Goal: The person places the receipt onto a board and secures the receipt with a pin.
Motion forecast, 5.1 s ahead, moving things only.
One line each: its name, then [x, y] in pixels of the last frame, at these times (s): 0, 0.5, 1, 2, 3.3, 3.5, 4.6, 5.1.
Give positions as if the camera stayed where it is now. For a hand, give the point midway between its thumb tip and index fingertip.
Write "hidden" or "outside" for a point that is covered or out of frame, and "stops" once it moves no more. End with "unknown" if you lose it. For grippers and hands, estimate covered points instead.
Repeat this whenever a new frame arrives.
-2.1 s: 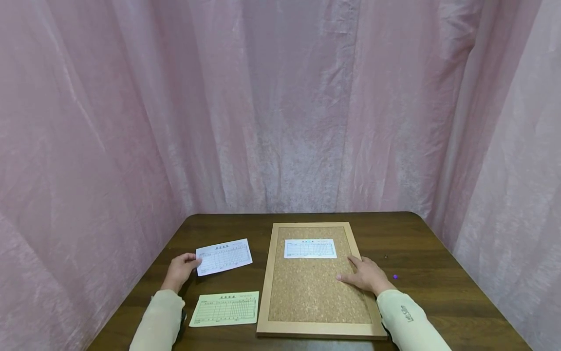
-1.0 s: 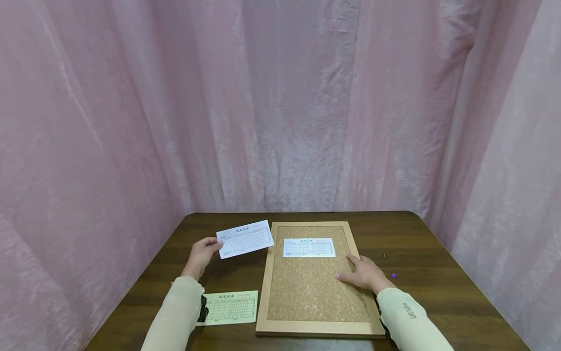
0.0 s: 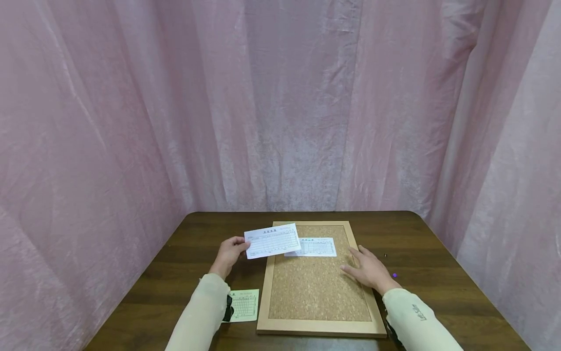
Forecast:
white paper receipt: [272, 241] [284, 245] [295, 249] [312, 261] [312, 267] stops
left hand: [248, 242] [259, 245] [269, 247] [285, 257] [286, 263] [287, 264] [283, 255] [285, 255]
right hand: [343, 255] [338, 253] [333, 250] [333, 257] [332, 267] [332, 268] unknown

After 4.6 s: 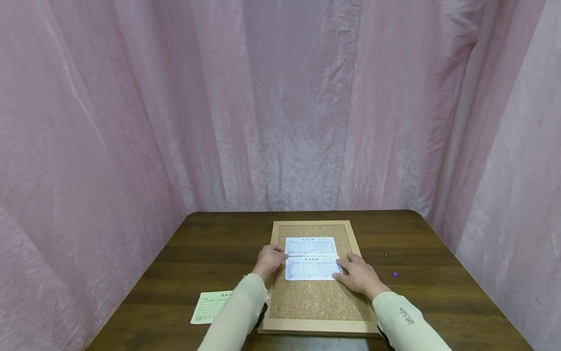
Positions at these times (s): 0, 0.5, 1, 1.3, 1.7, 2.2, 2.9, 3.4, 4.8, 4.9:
left hand: [283, 254] [285, 255] [286, 265] stops

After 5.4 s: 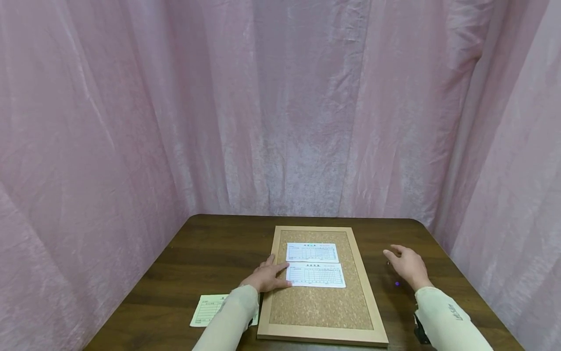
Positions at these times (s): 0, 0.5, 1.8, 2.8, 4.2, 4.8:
right hand: [384, 246] [390, 249] [389, 253] [386, 259] [384, 263] [385, 264]

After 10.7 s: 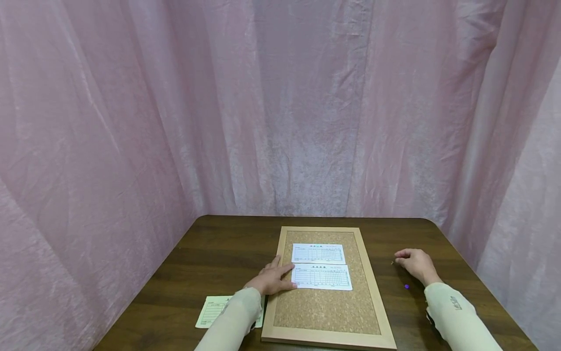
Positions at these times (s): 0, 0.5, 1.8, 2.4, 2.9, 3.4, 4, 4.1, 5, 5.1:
small dark pushpin: [393, 262] [392, 265] [390, 265] [391, 263] [391, 261] [394, 257] [394, 254] [393, 254] [391, 250] [389, 249]

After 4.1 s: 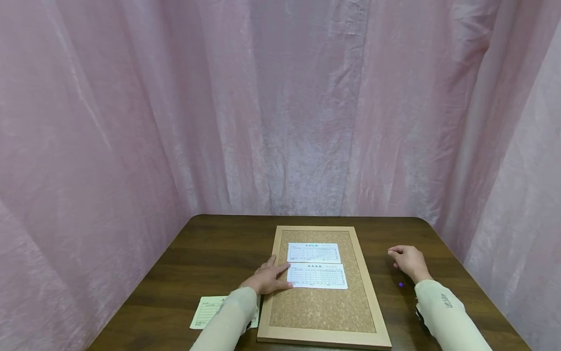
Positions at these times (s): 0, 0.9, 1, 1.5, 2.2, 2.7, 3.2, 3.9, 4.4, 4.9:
small dark pushpin: [387, 253] [386, 249] [384, 248] [382, 246] [382, 244] [380, 243] [369, 243] [352, 243] [343, 246] [336, 250]
right hand: [386, 252] [383, 251] [381, 250] [379, 247] [379, 245] [378, 244] [367, 242] [350, 243] [341, 247] [333, 249]

